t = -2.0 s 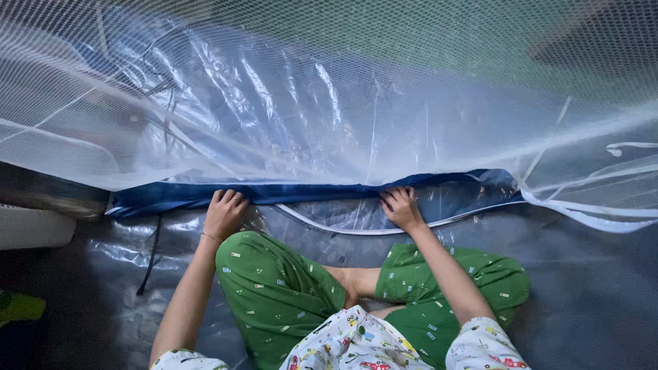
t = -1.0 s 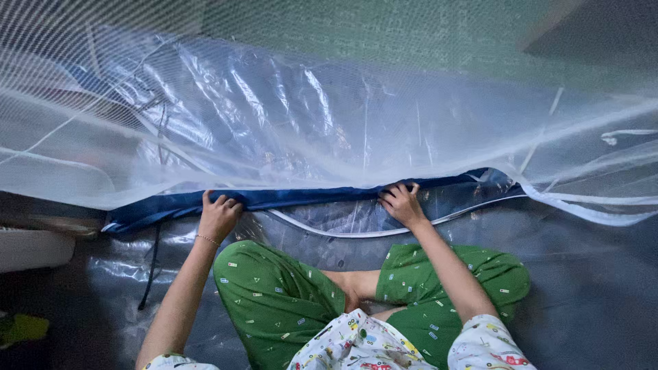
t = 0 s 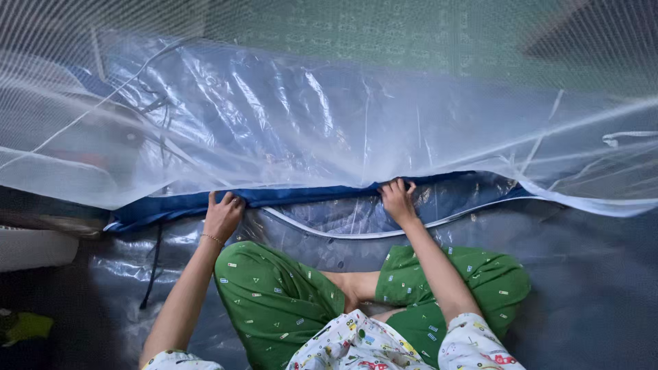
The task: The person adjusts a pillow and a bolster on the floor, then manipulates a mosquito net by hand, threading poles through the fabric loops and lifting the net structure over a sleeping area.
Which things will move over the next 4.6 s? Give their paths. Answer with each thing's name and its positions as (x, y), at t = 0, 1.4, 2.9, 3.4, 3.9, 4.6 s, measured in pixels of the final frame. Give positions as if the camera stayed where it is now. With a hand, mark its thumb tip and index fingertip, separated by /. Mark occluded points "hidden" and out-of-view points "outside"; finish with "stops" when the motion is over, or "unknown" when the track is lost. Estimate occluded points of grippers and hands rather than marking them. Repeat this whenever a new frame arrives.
white mosquito net flap with blue hem: (311, 191) (309, 188) (314, 187) (312, 184) (318, 180) (327, 181)
left hand: (240, 208)/(242, 202) (231, 192)/(219, 196) (234, 189)/(222, 197) (228, 184)/(228, 188) (237, 178)/(233, 182) (248, 180)/(239, 188)
right hand: (380, 190)/(381, 185) (382, 191)/(385, 189) (384, 187)/(384, 183) (385, 187)/(387, 185) (396, 186)/(398, 186) (409, 187)/(413, 185)

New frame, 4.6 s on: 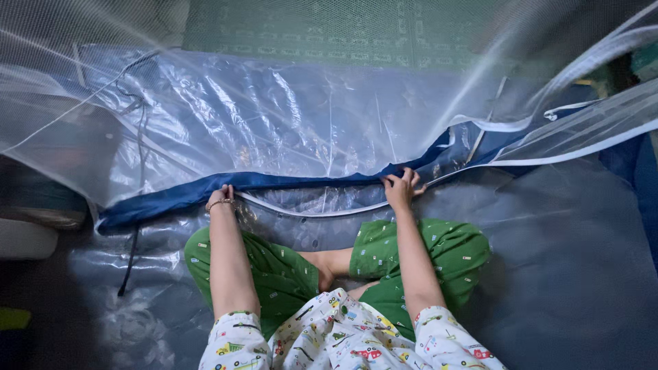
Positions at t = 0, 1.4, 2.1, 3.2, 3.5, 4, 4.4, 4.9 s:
white mosquito net flap with blue hem: (303, 180) (311, 183) (315, 189) (304, 190) (305, 185) (307, 194) stops
left hand: (223, 185)/(214, 195) (220, 191)/(219, 191) (215, 198)/(219, 200) (197, 183)/(203, 177) (199, 180)/(205, 173) (201, 191)/(204, 180) (209, 188)/(208, 181) (186, 187)/(185, 193)
right hand: (382, 179)/(386, 177) (400, 175)/(429, 183) (411, 177)/(404, 177) (408, 181)/(407, 181) (419, 181)/(405, 174) (422, 185)/(423, 188) (427, 183)/(428, 184) (424, 185)/(433, 183)

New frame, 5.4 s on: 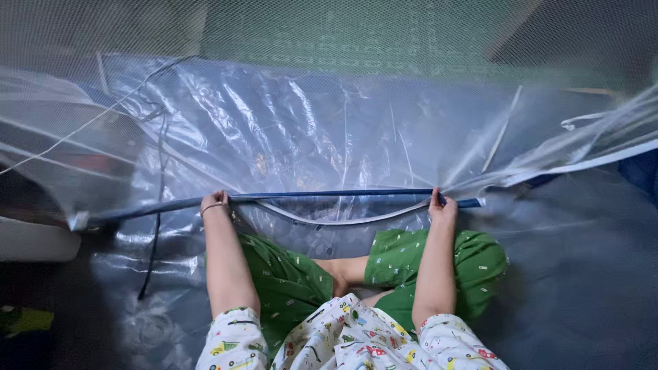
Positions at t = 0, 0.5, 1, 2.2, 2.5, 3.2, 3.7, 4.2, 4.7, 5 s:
white mosquito net flap with blue hem: (321, 192) (319, 193) (322, 188) (324, 181) (326, 189) (330, 185) (332, 187) (330, 179) (333, 183) (334, 171)
left hand: (210, 191)/(214, 189) (209, 193)/(211, 191) (214, 190)/(213, 190) (208, 177)/(204, 179) (192, 180)/(184, 185) (200, 178)/(199, 181) (199, 194)/(194, 191) (199, 188)/(192, 193) (202, 192)/(193, 187) (203, 183)/(198, 180)
right hand: (445, 186)/(442, 180) (440, 184)/(446, 183) (445, 182)/(442, 173) (454, 174)/(454, 173) (472, 179)/(481, 185) (468, 180)/(478, 180) (483, 177)/(482, 176) (481, 170)/(490, 166) (488, 175)/(489, 175) (492, 170)/(493, 165)

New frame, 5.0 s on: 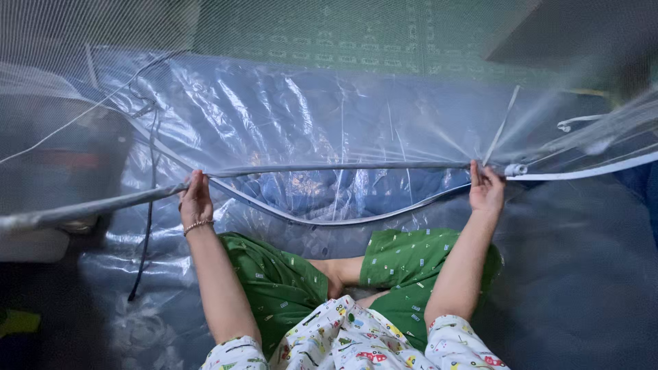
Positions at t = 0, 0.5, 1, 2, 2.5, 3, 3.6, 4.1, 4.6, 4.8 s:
white mosquito net flap with blue hem: (329, 165) (328, 180) (330, 170) (334, 172) (332, 173) (336, 156) (335, 164) (337, 145) (337, 159) (340, 155)
left hand: (193, 176)/(188, 174) (176, 181)/(175, 186) (175, 177)/(167, 175) (161, 185)/(153, 180) (146, 170)/(141, 176) (148, 168)/(143, 165) (141, 158)/(138, 165) (141, 154)/(137, 146) (127, 153)/(125, 161) (131, 157)/(124, 152)
right hand: (488, 167)/(488, 161) (488, 172)/(494, 173) (498, 169)/(499, 166) (520, 173)/(520, 172) (518, 164)/(530, 168) (535, 158)/(532, 156) (539, 162)/(551, 160) (551, 145)/(559, 137) (569, 160)/(574, 166) (572, 156)/(576, 153)

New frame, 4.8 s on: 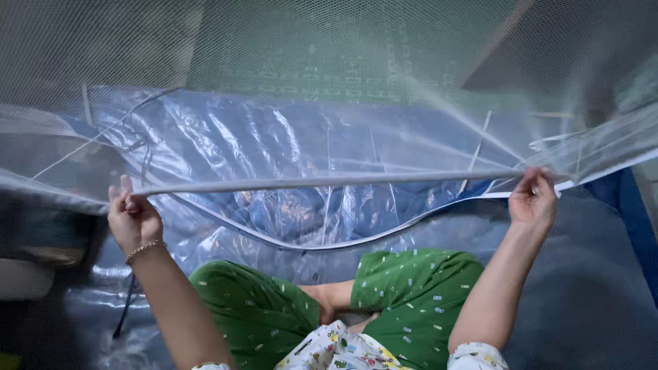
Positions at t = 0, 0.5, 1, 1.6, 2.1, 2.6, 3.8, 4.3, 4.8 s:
white mosquito net flap with blue hem: (327, 181) (321, 181) (316, 154) (312, 168) (315, 148) (311, 154) (315, 148) (315, 132) (316, 129)
left hand: (122, 192)/(115, 187) (99, 188)/(105, 193) (68, 174)/(55, 160) (50, 169)/(46, 178) (45, 156)/(39, 149) (34, 160)/(34, 170) (8, 148)/(22, 149) (20, 151)/(7, 142) (13, 130)/(12, 130)
right hand: (541, 172)/(544, 169) (511, 178)/(527, 174) (552, 154)/(545, 148) (536, 159)/(552, 161) (568, 148)/(574, 137) (560, 145)/(579, 145) (602, 128)/(605, 134) (606, 134)/(609, 127) (611, 118)/(620, 122)

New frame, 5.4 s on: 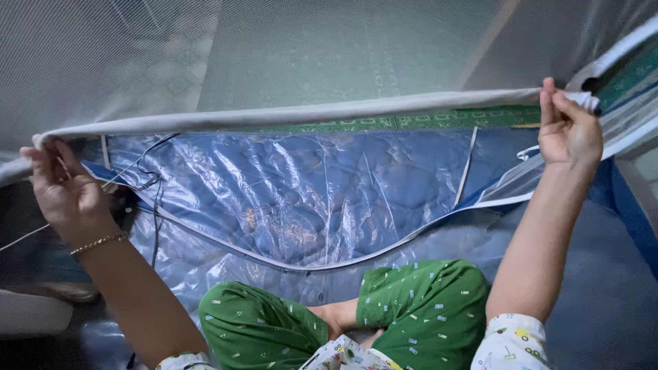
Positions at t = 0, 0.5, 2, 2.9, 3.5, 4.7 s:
white mosquito net flap with blue hem: (306, 113) (313, 118) (307, 46) outside outside outside
left hand: (29, 156)/(36, 148) (25, 127)/(22, 131) outside outside outside outside
right hand: (563, 103)/(564, 94) (602, 102)/(605, 115) (630, 48)/(637, 36) outside outside outside

